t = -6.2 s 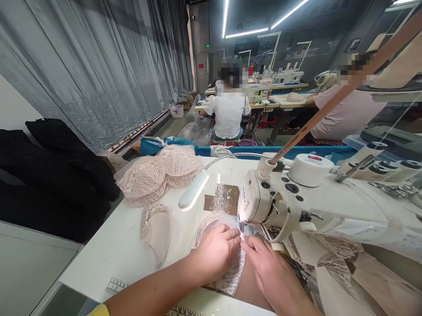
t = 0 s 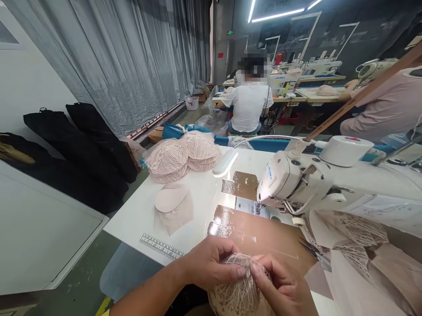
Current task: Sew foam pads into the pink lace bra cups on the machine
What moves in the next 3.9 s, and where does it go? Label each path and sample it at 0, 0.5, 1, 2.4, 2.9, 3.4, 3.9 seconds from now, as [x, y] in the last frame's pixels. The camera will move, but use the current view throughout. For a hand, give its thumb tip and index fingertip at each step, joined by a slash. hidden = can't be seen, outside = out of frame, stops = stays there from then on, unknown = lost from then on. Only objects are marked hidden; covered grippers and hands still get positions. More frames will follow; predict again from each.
pink lace bra cup with foam pad: [236, 288] [237, 289] [243, 287] [237, 222] [235, 206] [237, 205] [234, 203]
left hand: [247, 277]/[237, 269] [251, 288]/[239, 276] [255, 277]/[245, 273] [264, 243]/[257, 247] [257, 219]/[259, 218] [258, 221]/[258, 212] [242, 217]/[251, 208]
right hand: [252, 264]/[255, 283] [252, 262]/[257, 279] [254, 261]/[255, 273] [276, 240]/[259, 237] [277, 232]/[257, 218] [278, 233]/[257, 218] [276, 227]/[260, 217]

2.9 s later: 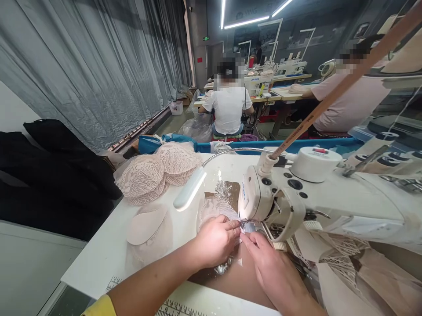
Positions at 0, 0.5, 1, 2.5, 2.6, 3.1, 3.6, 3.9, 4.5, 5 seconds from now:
pink lace bra cup with foam pad: [218, 224] [220, 222] [216, 222] [241, 287] [241, 286] [229, 266] [221, 252] [219, 249] [218, 245] [218, 245]
left hand: [240, 239]/[243, 235] [241, 242]/[241, 228] [225, 238]/[234, 225] [240, 274]/[246, 263] [243, 271]/[247, 254] [232, 250]/[242, 232] [227, 252]/[238, 243] [231, 254]/[228, 258] [234, 270]/[243, 265] [237, 270]/[246, 263]
right hand: [263, 250]/[242, 234] [263, 252]/[242, 236] [260, 247]/[244, 235] [265, 258]/[249, 252] [266, 258]/[246, 245] [260, 250]/[243, 236] [264, 252]/[249, 247] [263, 256]/[251, 261] [266, 274]/[249, 276] [266, 270]/[248, 269]

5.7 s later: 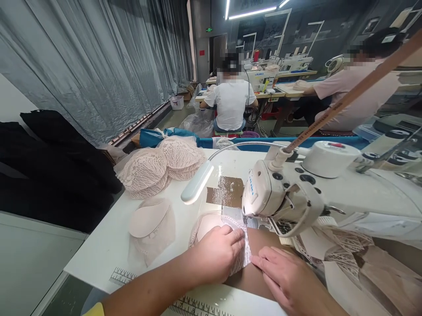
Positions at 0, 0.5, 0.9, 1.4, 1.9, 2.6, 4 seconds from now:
pink lace bra cup with foam pad: [221, 239] [222, 226] [219, 217] [217, 211] [219, 223] [221, 240] [223, 222]
left hand: [235, 260]/[245, 247] [232, 240]/[244, 228] [234, 236]/[246, 231] [232, 226]/[242, 222] [228, 229]/[228, 224] [239, 243]/[244, 235] [236, 235]/[245, 227]
right hand: [269, 265]/[252, 266] [264, 251]/[248, 246] [264, 246]/[245, 233] [260, 241]/[245, 228] [263, 238]/[249, 228] [263, 244]/[245, 230] [261, 241]/[245, 228]

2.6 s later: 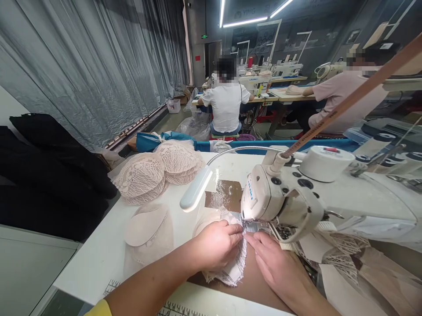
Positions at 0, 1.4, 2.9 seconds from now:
pink lace bra cup with foam pad: [221, 246] [222, 227] [223, 224]
left hand: [239, 249]/[244, 240] [235, 240]/[244, 231] [225, 251]/[221, 255]
right hand: [263, 249]/[244, 235] [261, 246]/[244, 233] [255, 257]/[237, 252]

